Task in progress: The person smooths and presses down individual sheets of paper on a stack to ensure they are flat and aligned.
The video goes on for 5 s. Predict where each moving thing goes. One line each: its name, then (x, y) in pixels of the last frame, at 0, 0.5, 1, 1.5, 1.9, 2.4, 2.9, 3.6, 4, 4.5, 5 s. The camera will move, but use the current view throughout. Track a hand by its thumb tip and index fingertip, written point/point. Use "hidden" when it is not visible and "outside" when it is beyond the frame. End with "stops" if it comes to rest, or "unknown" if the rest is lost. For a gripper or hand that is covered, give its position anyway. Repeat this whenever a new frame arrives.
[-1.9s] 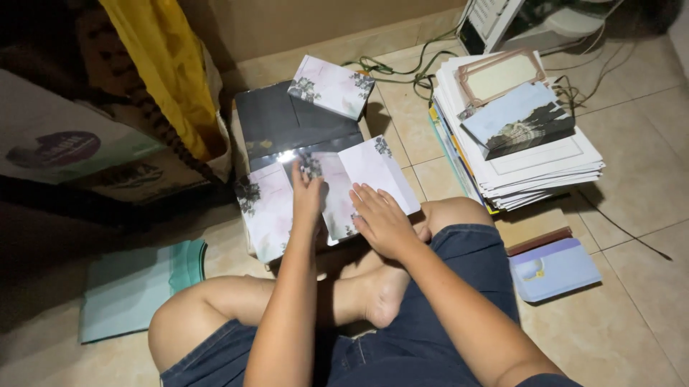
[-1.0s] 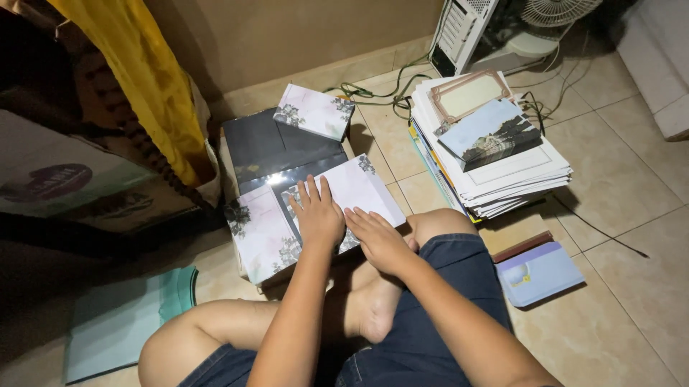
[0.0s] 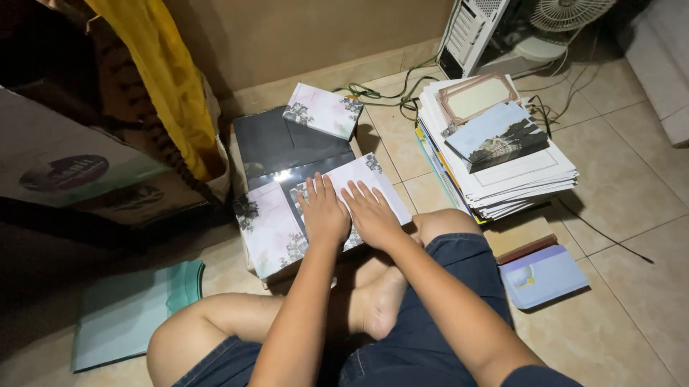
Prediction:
right hand: (355, 212)/(342, 191) (349, 202)/(331, 184) (353, 203)/(334, 184) (361, 222)/(342, 201) (350, 205)/(339, 185) (342, 191)/(331, 175) (355, 212)/(341, 192) (360, 217)/(338, 197) (360, 219)/(346, 197) (356, 214)/(345, 196) (347, 201)/(337, 182)

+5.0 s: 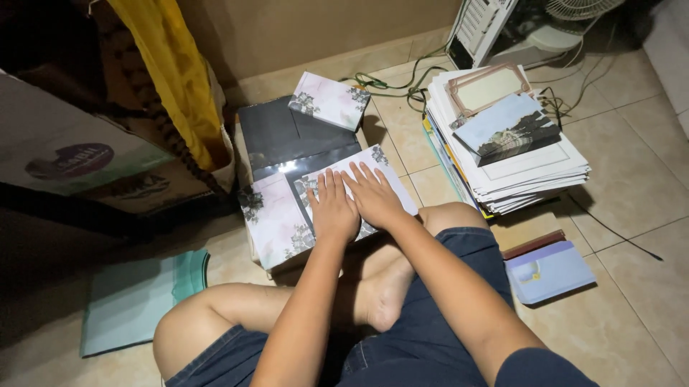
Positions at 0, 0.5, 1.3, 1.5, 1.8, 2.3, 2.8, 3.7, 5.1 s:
right hand: (353, 193)/(342, 174) (357, 198)/(343, 181) (355, 192)/(332, 172) (365, 207)/(342, 187) (366, 211)/(344, 191) (370, 213)/(352, 194) (355, 199)/(344, 180) stops

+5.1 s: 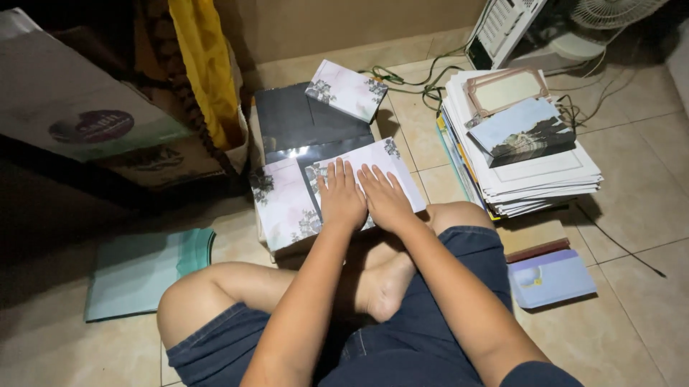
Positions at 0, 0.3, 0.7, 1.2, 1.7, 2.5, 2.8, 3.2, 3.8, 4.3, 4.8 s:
pale pink floral card: (341, 197) (345, 197) (345, 196) (343, 195) (344, 198) (344, 195) (342, 196) (340, 203) (344, 201) (341, 197) (344, 214)
left hand: (357, 187)/(347, 165) (358, 187)/(347, 166) (358, 186)/(348, 165) (356, 181)/(348, 161) (356, 184)/(348, 164) (354, 184)/(346, 163) (358, 184)/(348, 163) (356, 184)/(348, 163) (363, 183)/(354, 163) (361, 190)/(354, 168) (387, 251)/(370, 209)
right hand: (369, 193)/(359, 173) (375, 207)/(365, 187) (372, 198)/(360, 177) (361, 185)/(355, 167) (369, 191)/(359, 171) (372, 200)/(357, 179) (374, 193)/(356, 175) (371, 197)/(358, 177) (377, 202)/(367, 181) (365, 178)/(356, 158) (380, 207)/(372, 190)

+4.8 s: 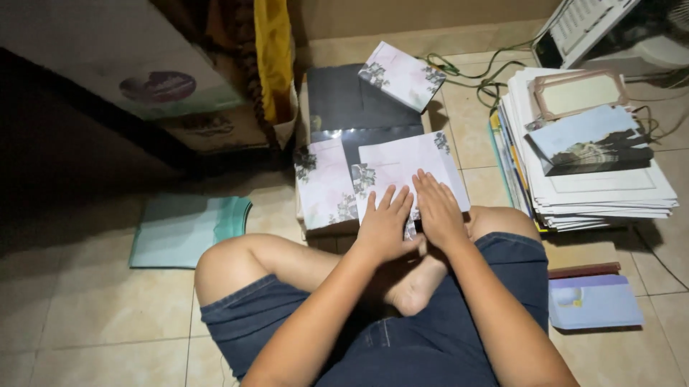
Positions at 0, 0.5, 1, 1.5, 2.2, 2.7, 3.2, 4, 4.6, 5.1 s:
pale pink floral card: (384, 197) (331, 175) (327, 184) (325, 178) stops
pale pink floral card: hidden (411, 177) (411, 177) (411, 177) (413, 174) (408, 169) (408, 170) (393, 175) (389, 179) (386, 180)
left hand: (422, 240)/(410, 196) (346, 211)/(363, 176) (368, 210)/(354, 181) (357, 206)/(333, 180) (419, 175)/(418, 172) (417, 160)/(412, 174) (420, 164)/(414, 173) (385, 166)/(379, 139) (408, 174)/(408, 151) (400, 173)/(399, 146)
right hand: (420, 196)/(414, 177) (414, 199)/(412, 177) (410, 199)/(412, 176) (413, 198)/(416, 175) (449, 190)/(463, 177) (428, 198)/(423, 179) (433, 200)/(425, 179) (415, 204)/(412, 171) (406, 207)/(408, 181) (421, 203)/(407, 175)

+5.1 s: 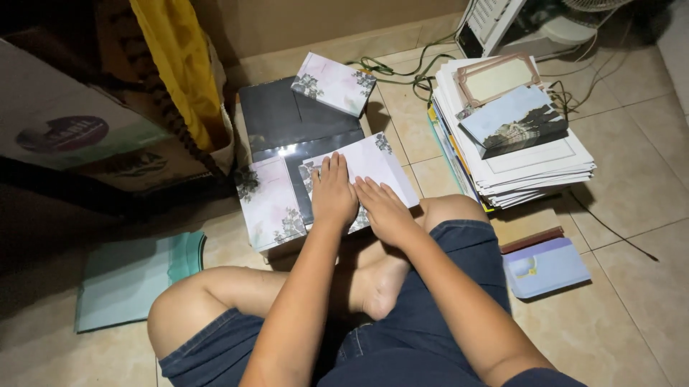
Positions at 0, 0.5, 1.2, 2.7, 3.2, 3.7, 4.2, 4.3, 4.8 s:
right hand: (372, 210)/(354, 185) (363, 193)/(351, 171) (361, 194)/(354, 173) (363, 195)/(353, 175) (360, 187)/(349, 168) (355, 179)/(343, 160) (363, 187)/(341, 170) (359, 181)/(337, 163) (364, 186)/(340, 167)

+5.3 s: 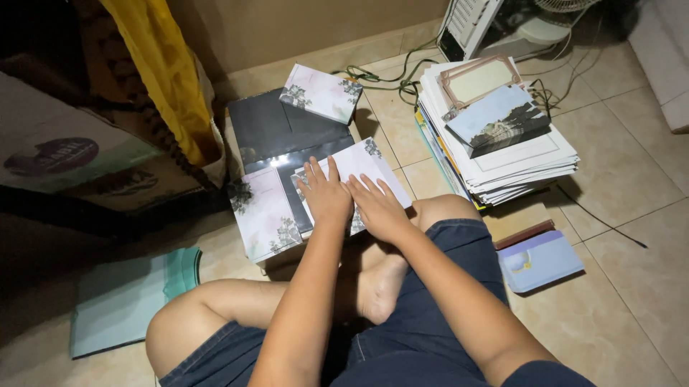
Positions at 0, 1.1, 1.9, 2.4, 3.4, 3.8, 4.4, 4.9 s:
right hand: (361, 205)/(347, 184) (360, 202)/(349, 183) (351, 191)/(342, 171) (357, 199)/(347, 178) (358, 203)/(346, 184) (347, 185)/(338, 167) stops

